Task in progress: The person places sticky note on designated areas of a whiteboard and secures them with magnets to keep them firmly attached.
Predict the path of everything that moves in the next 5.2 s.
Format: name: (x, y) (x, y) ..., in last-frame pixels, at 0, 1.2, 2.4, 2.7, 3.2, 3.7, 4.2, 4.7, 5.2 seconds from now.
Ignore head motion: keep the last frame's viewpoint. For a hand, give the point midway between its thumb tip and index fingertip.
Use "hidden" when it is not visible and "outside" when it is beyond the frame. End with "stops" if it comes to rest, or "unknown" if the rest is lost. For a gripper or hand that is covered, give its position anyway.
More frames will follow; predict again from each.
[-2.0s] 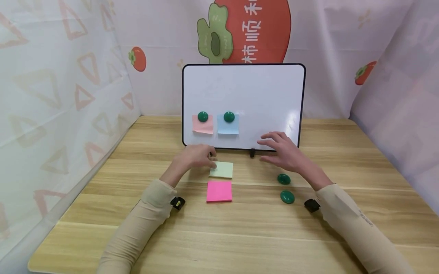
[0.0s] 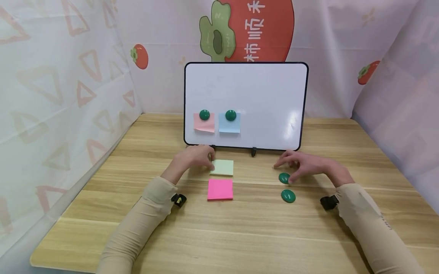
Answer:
light green sticky note: (222, 167) (222, 166) (223, 166) (225, 165) (230, 158) (240, 142) (247, 135) (252, 128) (255, 125)
round green magnet: (285, 178) (285, 177) (282, 174) (282, 172) stops
left hand: (214, 166) (209, 167) (212, 168) (215, 165) (219, 159) (229, 143) (236, 135) (245, 125) (247, 121)

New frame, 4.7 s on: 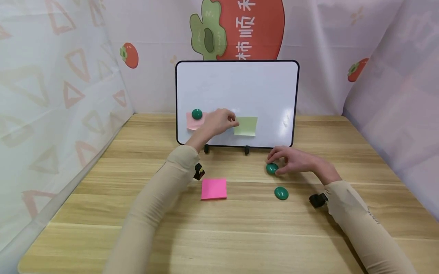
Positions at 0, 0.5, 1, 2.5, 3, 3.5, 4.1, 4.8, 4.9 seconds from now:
round green magnet: (272, 169) (273, 168) (273, 168) (253, 123) (247, 112) stops
left hand: (237, 124) (240, 119) (237, 116) (237, 116) (237, 116) (238, 115) (238, 114) (233, 116) (232, 119)
right hand: (272, 170) (273, 170) (272, 169) (254, 124) (247, 112) (247, 111) (246, 112) (255, 123) (255, 126)

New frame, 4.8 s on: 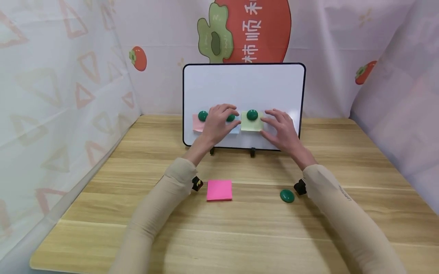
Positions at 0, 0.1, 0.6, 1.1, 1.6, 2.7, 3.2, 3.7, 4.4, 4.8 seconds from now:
hot pink sticky note: (219, 190) (219, 190) (219, 190) (219, 190) (219, 190) (221, 178) (221, 176) (221, 176) (224, 173) (233, 166)
left hand: (239, 118) (238, 121) (227, 135) (223, 149) (219, 173) (214, 174) (212, 175) (211, 175) (213, 173) (221, 169)
right hand: (261, 125) (261, 128) (261, 142) (265, 159) (271, 179) (286, 194) stops

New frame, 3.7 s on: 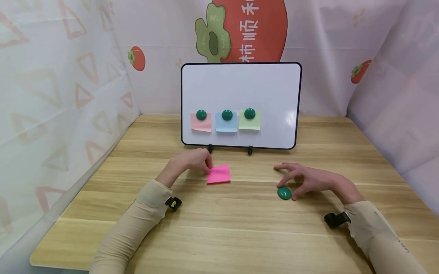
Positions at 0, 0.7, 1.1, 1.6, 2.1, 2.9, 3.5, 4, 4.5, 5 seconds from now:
hot pink sticky note: (219, 174) (222, 171) (230, 163) (242, 143) (255, 138) (271, 125) (276, 121) stops
round green magnet: (285, 193) (284, 193) (283, 191) (278, 179) (278, 170) (279, 150) (279, 137) (279, 122) (279, 115) (277, 112)
left hand: (209, 173) (211, 171) (219, 166) (231, 150) (246, 136) (265, 120) (271, 115) stops
right hand: (286, 194) (285, 195) (284, 192) (279, 180) (279, 171) (282, 153) (281, 139) (281, 123) (280, 115) (279, 111)

